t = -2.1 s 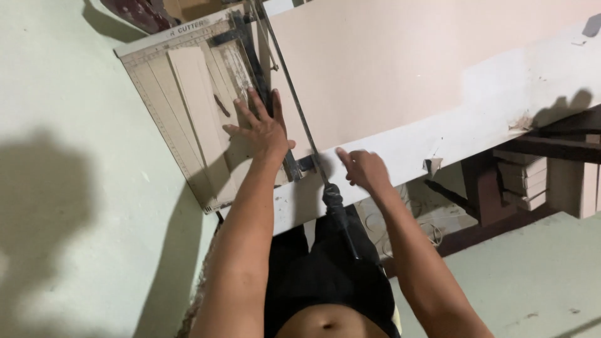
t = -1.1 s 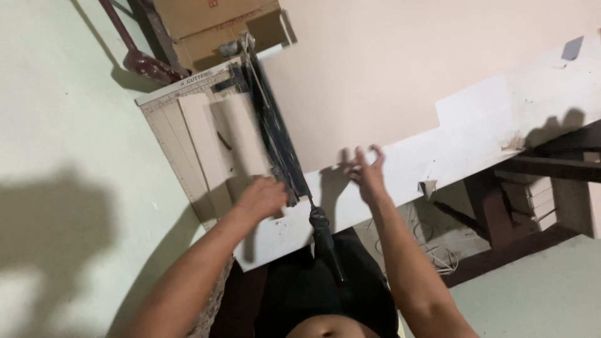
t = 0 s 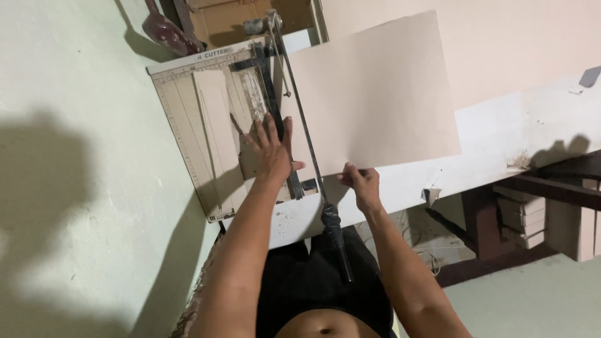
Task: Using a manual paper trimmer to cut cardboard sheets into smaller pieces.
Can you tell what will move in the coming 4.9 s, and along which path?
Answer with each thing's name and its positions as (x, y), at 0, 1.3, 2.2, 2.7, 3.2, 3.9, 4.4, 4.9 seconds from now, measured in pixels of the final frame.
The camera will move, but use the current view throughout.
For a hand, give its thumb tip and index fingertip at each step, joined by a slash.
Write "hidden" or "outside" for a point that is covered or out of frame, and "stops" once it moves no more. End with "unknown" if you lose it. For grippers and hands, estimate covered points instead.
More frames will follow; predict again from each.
paper trimmer blade arm with black handle: (330, 211) (330, 211) (322, 198) (322, 197) (328, 209) (328, 209) (323, 192) (331, 210)
shorter beige cardboard sheet: (364, 99) (367, 125) (355, 109) (355, 109) (355, 109) (349, 103) (353, 106) (353, 106)
beige cardboard strip: hidden hidden hidden (292, 114) (253, 135) (225, 132) stops
beige cardboard strip: hidden hidden hidden hidden hidden hidden (292, 108) (262, 126)
left hand: (303, 163)/(289, 120) (249, 185)/(257, 180) (300, 166)/(289, 118) (300, 167)/(288, 120) (278, 195)/(275, 199) (301, 164)/(283, 123) (299, 165)/(285, 119) (288, 191)/(287, 192)
right hand: (346, 166)/(345, 169) (377, 170)/(377, 176) (324, 221)/(330, 191) (323, 224)/(330, 192) (377, 152)/(384, 158) (356, 163)/(351, 179) (325, 223)/(329, 191) (372, 164)/(379, 163)

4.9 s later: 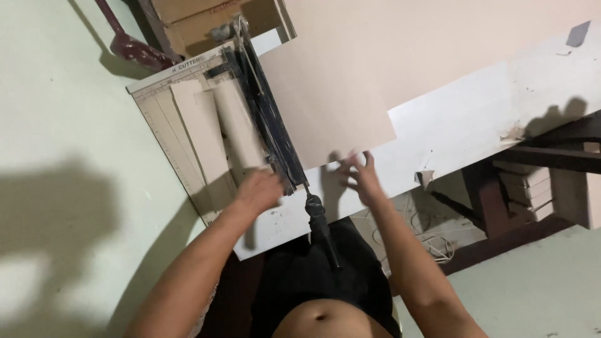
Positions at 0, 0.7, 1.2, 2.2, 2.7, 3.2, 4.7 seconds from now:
shorter beige cardboard sheet: (327, 103) (315, 100) (312, 97) (318, 101) (309, 116) (304, 107) (297, 112)
beige cardboard strip: (239, 131) (192, 122) (192, 122) hidden hidden hidden hidden
beige cardboard strip: hidden hidden hidden (262, 133) (205, 139) (205, 139) hidden
left hand: (275, 192)/(275, 192) (239, 138)/(211, 108) (282, 155)/(261, 112) (284, 188)/(279, 195) (272, 157)/(265, 133) (286, 163)/(266, 121) (285, 158)/(264, 121)
right hand: (351, 155)/(360, 154) (334, 152)/(331, 162) (307, 222)/(315, 179) (362, 143)/(381, 119) (363, 148)/(363, 129) (341, 165)/(348, 145) (340, 155)/(341, 131)

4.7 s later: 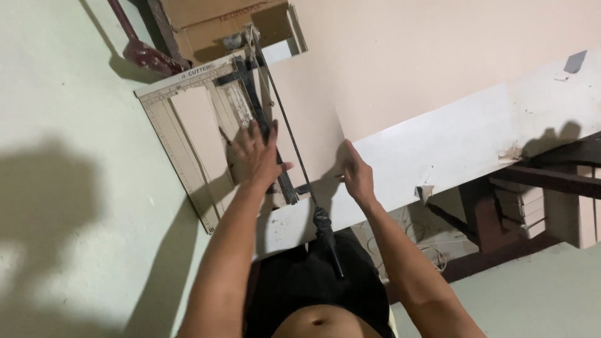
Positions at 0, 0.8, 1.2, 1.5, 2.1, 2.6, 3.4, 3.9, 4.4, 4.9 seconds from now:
paper trimmer blade arm with black handle: (320, 216) (318, 202) (323, 214) (323, 214) (323, 214) (321, 202) (322, 213) (322, 213) (320, 206) (322, 210)
shorter beige cardboard sheet: (305, 119) (313, 112) (310, 122) (316, 135) (302, 114) (302, 114) (305, 131) (288, 117) (300, 121) (300, 121)
beige cardboard strip: hidden (283, 121) (264, 139) (205, 143) (208, 141) (208, 141) hidden hidden hidden hidden
beige cardboard strip: hidden hidden hidden hidden hidden (281, 117) (207, 138) (210, 144) hidden hidden
left hand: (292, 164)/(273, 127) (292, 168)/(275, 122) (283, 194)/(283, 200) (246, 184)/(247, 183) (290, 168)/(274, 129) (292, 168)/(277, 127) (254, 184)/(262, 170) (291, 170)/(275, 129) (294, 169)/(274, 127) (297, 166)/(294, 159)
right hand: (346, 164)/(348, 141) (319, 228)/(323, 196) (342, 168)/(352, 140) (353, 179)/(352, 161) (328, 175)/(338, 156) (318, 227)/(326, 198) (331, 182)/(330, 159) (327, 173)/(324, 153) (317, 218)/(325, 193) (324, 216)/(326, 197)

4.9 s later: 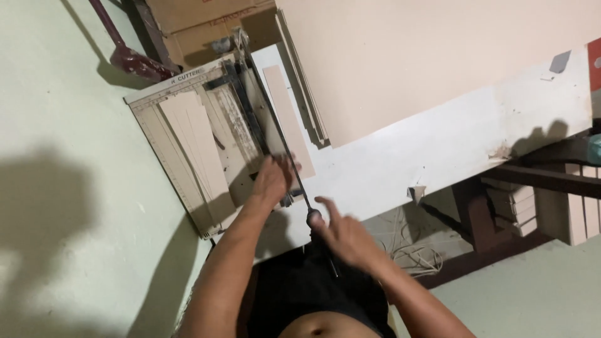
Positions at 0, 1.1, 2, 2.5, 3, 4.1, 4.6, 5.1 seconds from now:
shorter beige cardboard sheet: (289, 122) (289, 113) (274, 130) (276, 126) (275, 131) (220, 151) (201, 139) hidden
beige cardboard strip: (269, 130) (200, 153) (200, 153) (200, 153) (200, 153) hidden hidden hidden
left hand: (289, 171)/(286, 164) (251, 209)/(252, 194) (270, 174)/(267, 155) (285, 174)/(267, 138) (283, 175)/(266, 133) (258, 207)/(257, 210) (222, 152)/(183, 141) (232, 156)/(195, 136)
right hand: (314, 221)/(317, 202) (304, 160)/(309, 150) (298, 162)/(292, 157) (300, 167)/(298, 161) (300, 242)/(313, 207) (356, 221)/(363, 199) (399, 250)/(412, 239) (377, 115)/(378, 129)

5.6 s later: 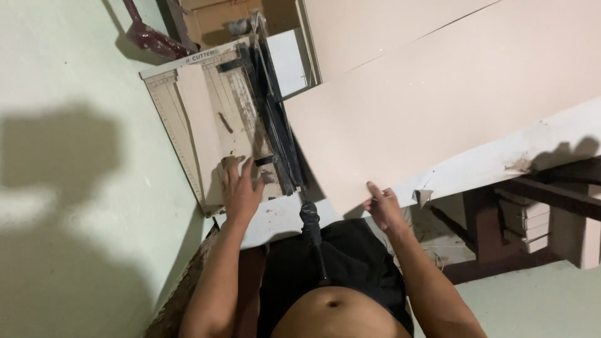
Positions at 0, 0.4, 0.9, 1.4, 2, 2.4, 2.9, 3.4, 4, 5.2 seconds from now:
paper trimmer blade arm with black handle: (309, 210) (309, 210) (309, 210) (309, 210) (304, 208) (304, 215) (308, 213) (308, 213) (307, 195) (308, 213)
long beige cardboard sheet: (451, 99) (426, 87) (419, 94) (408, 102) (407, 107) (407, 107) (444, 95) (433, 97) (437, 89) (435, 114)
beige cardboard strip: hidden hidden hidden hidden hidden (274, 116) (183, 124) (179, 126) (179, 126) hidden
beige cardboard strip: hidden hidden hidden hidden hidden hidden hidden hidden (279, 112) (198, 116)
left hand: (261, 179)/(251, 158) (286, 160)/(274, 128) (278, 149)/(271, 121) (287, 166)/(274, 123) (285, 167)/(272, 122) (279, 161)/(288, 144) (228, 189)/(231, 189) (289, 163)/(274, 119) (284, 163)/(271, 117) (217, 143)/(185, 116)
right hand: (368, 184)/(371, 189) (329, 164)/(327, 172) (325, 168)/(323, 176) (324, 161)/(322, 167) (298, 231)/(307, 197) (306, 228)/(319, 195) (372, 163)/(376, 170) (345, 161)/(343, 163) (308, 220)/(313, 190) (377, 181)/(381, 181)

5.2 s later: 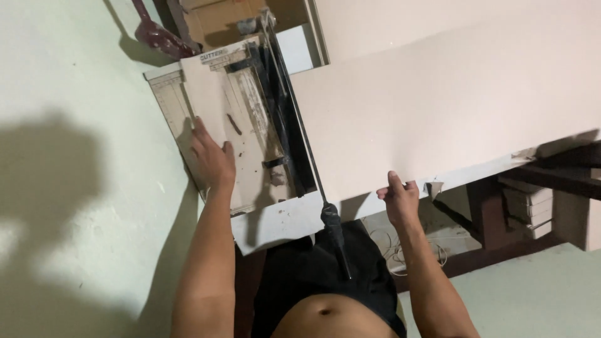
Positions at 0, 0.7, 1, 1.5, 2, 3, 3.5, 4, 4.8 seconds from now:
paper trimmer blade arm with black handle: (330, 212) (330, 212) (330, 212) (330, 212) (330, 212) (330, 212) (323, 190) (326, 208) (326, 208)
long beige cardboard sheet: (451, 101) (441, 83) (447, 81) (447, 81) (462, 83) (451, 72) (451, 72) (451, 72) (444, 78)
beige cardboard strip: (207, 115) (197, 106) (197, 106) (197, 106) hidden hidden hidden hidden hidden
beige cardboard strip: hidden hidden hidden (289, 108) (207, 138) (201, 135) stops
beige cardboard strip: hidden hidden hidden hidden hidden hidden (288, 107) (260, 116) (215, 125)
left hand: (227, 142)/(193, 115) (297, 155)/(281, 111) (292, 154)/(278, 113) (291, 151)/(304, 119) (245, 184)/(250, 186) (293, 156)/(278, 113) (299, 158)/(280, 111) (282, 179)/(283, 185) (298, 162)/(282, 120)
right hand: (391, 173)/(393, 173) (359, 155)/(356, 165) (318, 230)/(334, 185) (324, 235)/(346, 193) (374, 149)/(379, 155) (319, 221)/(330, 183) (322, 218)/(328, 190) (378, 147)/(381, 156) (354, 160)/(356, 176)

